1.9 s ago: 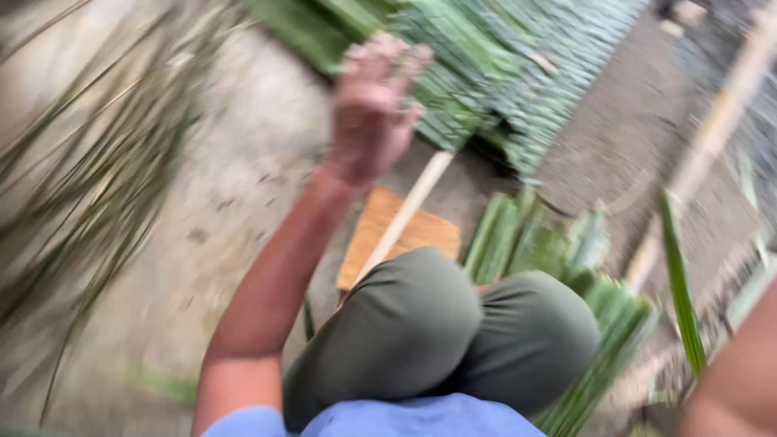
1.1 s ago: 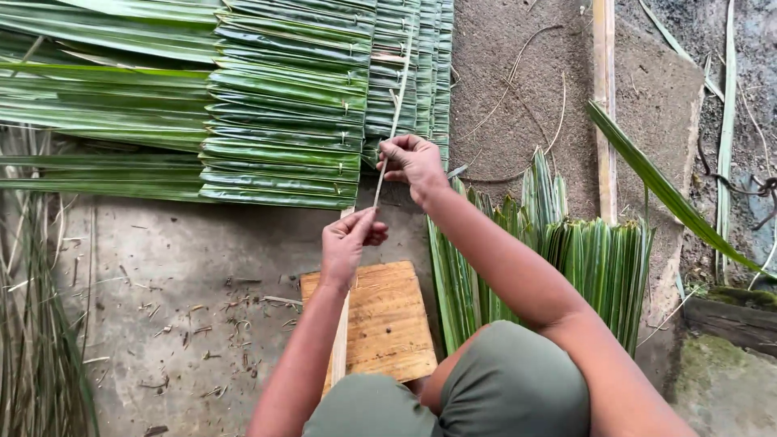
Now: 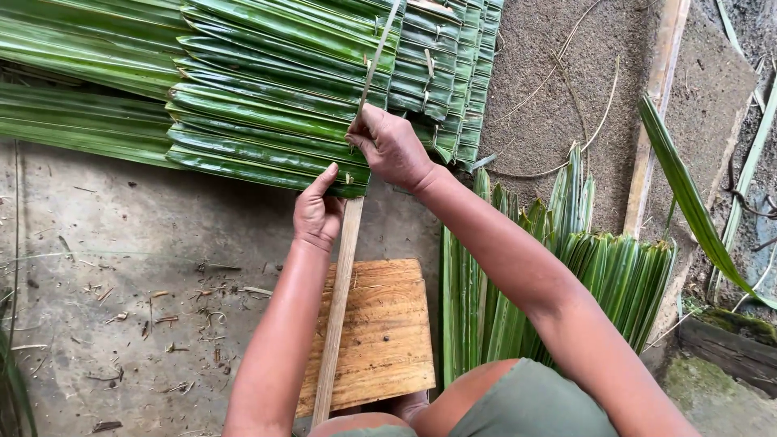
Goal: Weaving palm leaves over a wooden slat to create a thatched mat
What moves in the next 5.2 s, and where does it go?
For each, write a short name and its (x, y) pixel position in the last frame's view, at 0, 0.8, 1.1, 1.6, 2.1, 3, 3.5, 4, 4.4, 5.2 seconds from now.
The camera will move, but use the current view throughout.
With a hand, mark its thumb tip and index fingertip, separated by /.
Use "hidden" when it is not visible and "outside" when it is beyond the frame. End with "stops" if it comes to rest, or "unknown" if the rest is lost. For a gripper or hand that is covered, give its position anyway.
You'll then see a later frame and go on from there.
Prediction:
thin pale stitching strip: (376, 58) (374, 49) (363, 45) (378, 42) (368, 40) (339, 48) (343, 51) (347, 55) stops
palm thatch panel on wooden slat: (273, 97) (268, 91) (267, 84) (259, 72) (245, 66) (245, 75) (242, 80) stops
right hand: (345, 138)/(351, 133) (345, 141)/(358, 140) (345, 148)/(358, 144) (366, 135)/(371, 137) (358, 161)/(359, 147) (346, 160)/(352, 169) (349, 167)/(357, 174) (347, 169)/(354, 173) (342, 165)/(349, 169) (342, 162)/(350, 170)

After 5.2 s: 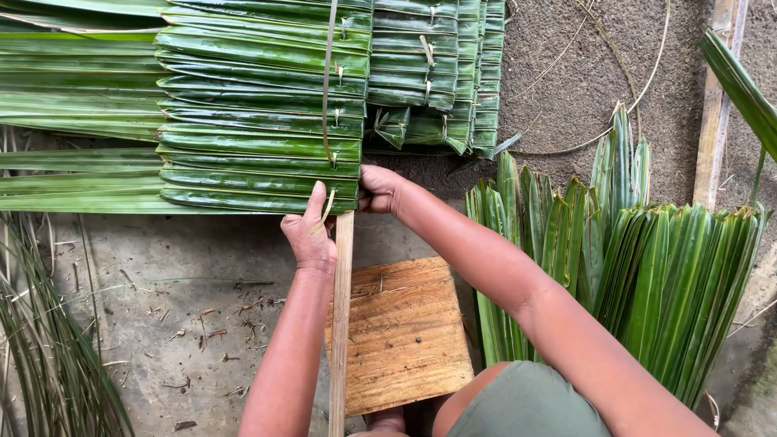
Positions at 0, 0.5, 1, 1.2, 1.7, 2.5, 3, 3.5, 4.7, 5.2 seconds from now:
thin pale stitching strip: (328, 67) (325, 65) (327, 67) (329, 65) (334, 72) (326, 70) (316, 65) (228, 167) (353, 56) (347, 34)
palm thatch panel on wooden slat: (257, 107) (256, 106) (256, 107) (257, 109) (261, 112) (271, 107) (277, 101) (278, 68) (270, 67) (269, 63)
left hand: (319, 182)/(311, 184) (320, 184)/(311, 184) (320, 184)/(310, 186) (321, 187)/(309, 186) (325, 185)/(315, 187) (333, 180)/(330, 192) (340, 179)/(339, 195) (342, 192)/(344, 210) (317, 170)/(312, 188) (314, 178)/(307, 198)
right hand: (340, 172)/(348, 179) (337, 173)/(352, 180) (336, 175)/(344, 184) (340, 175)/(348, 183) (340, 176)/(351, 186) (336, 197)/(329, 174) (330, 253)/(329, 249) (327, 426)/(316, 428) (284, 175)/(284, 167) (291, 179)/(296, 174)

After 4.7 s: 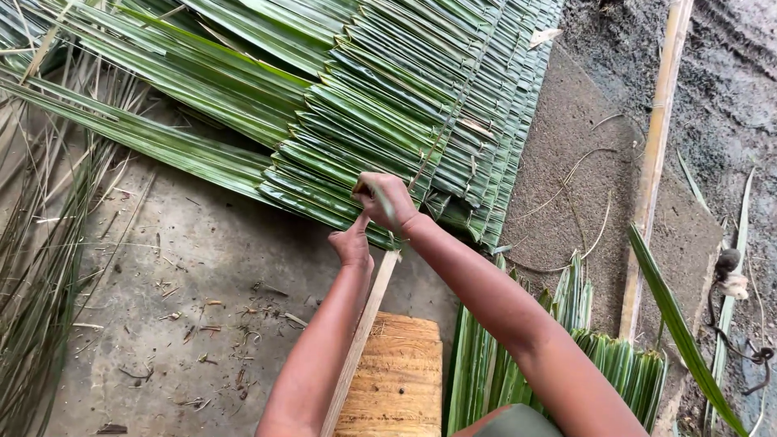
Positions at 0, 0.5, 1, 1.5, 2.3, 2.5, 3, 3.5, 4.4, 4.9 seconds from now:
thin pale stitching strip: (439, 136) (430, 122) (441, 118) (440, 120) (443, 136) (452, 137) (301, 285) (198, 302) (288, 399) (242, 221)
palm thatch panel on wooden slat: (370, 121) (370, 118) (390, 100) (396, 106) (395, 100) (404, 95) (402, 96) (393, 106) stops
left hand: (373, 206)/(358, 220) (367, 212)/(351, 226) (390, 202)/(378, 217) (391, 212)/(379, 234) (383, 229)/(377, 246) (386, 222)/(375, 247) (385, 228)/(374, 249) (380, 220)/(368, 244) (383, 218)/(370, 247) (361, 219)/(356, 243)
right hand: (353, 199)/(358, 193) (352, 205)/(359, 202) (409, 245)/(417, 230) (409, 245)/(411, 241) (409, 267)/(409, 263) (417, 312)/(408, 304) (415, 277)/(409, 271) (405, 357)/(394, 337) (407, 370)/(401, 359) (429, 163)/(426, 166)

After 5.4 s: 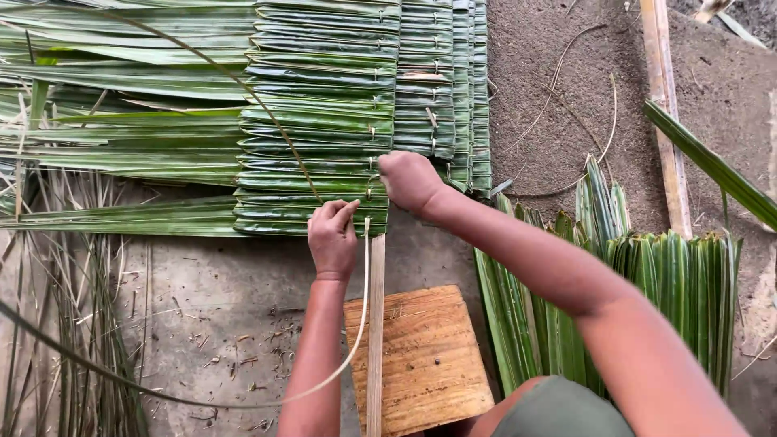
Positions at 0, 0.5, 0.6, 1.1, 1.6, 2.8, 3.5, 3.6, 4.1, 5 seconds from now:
thin pale stitching strip: (85, 362) (115, 185) (97, 229) (89, 276) (85, 339) (177, 380) (219, 301) (217, 280) (323, 369) (406, 347)
palm thatch panel on wooden slat: (310, 119) (314, 117) (312, 118) (316, 114) (317, 112) (323, 122) (317, 123) (315, 119) (323, 117) (331, 84)
left hand: (353, 213)/(361, 204) (362, 216)/(366, 200) (360, 217)/(366, 201) (352, 215)/(363, 202) (357, 214)/(360, 202) (347, 227)/(359, 204) (354, 213)/(376, 230) (355, 212)/(378, 231) (353, 211)/(382, 227) (347, 220)/(395, 241)
right hand: (389, 179)/(383, 173) (380, 180)/(383, 177) (380, 184)/(384, 180) (377, 191)/(380, 185) (370, 198)/(374, 192) (353, 365)/(366, 364) (354, 382)/(388, 391) (355, 383)/(385, 392) (375, 303)/(358, 274) (404, 210)/(396, 211)

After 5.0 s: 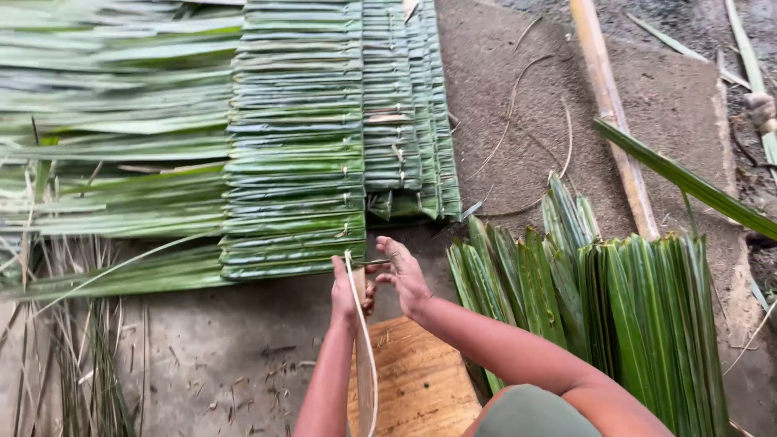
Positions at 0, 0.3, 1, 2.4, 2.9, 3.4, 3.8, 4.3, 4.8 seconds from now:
palm thatch panel on wooden slat: (291, 143) (310, 135) (307, 185) (396, 247) stops
left hand: (327, 261)/(377, 275) (319, 271)/(372, 276) (314, 245)/(364, 252) (116, 390)/(175, 391) unknown
right hand: (379, 244)/(373, 247) (352, 236)/(352, 223) (455, 339)/(447, 336) outside outside (663, 362)/(679, 355) (618, 383)/(654, 376) (526, 358)/(537, 344) (513, 352)/(546, 332)

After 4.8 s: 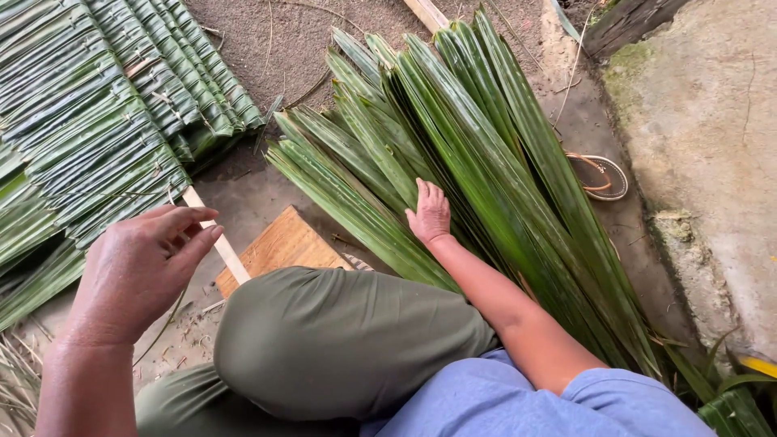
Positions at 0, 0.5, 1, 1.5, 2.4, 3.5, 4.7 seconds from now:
long dark green palm leaf: (413, 188) (435, 194) (428, 194) (397, 201) (219, 98) (209, 209) (204, 210)
long green palm leaf: hidden hidden hidden hidden hidden (409, 188) (271, 197)
left hand: (212, 235)/(211, 221) (218, 242)/(220, 227) (221, 245)/(221, 230) (221, 244)/(222, 229) (145, 205)/(137, 154) (197, 185)/(185, 190) (217, 191)/(213, 202)
right hand: (409, 208)/(421, 175) (426, 198)/(424, 174) (409, 190)/(421, 173) (378, 212)/(373, 188) (166, 82)/(180, 76) (394, 190)/(406, 168) (267, 199)/(267, 191)

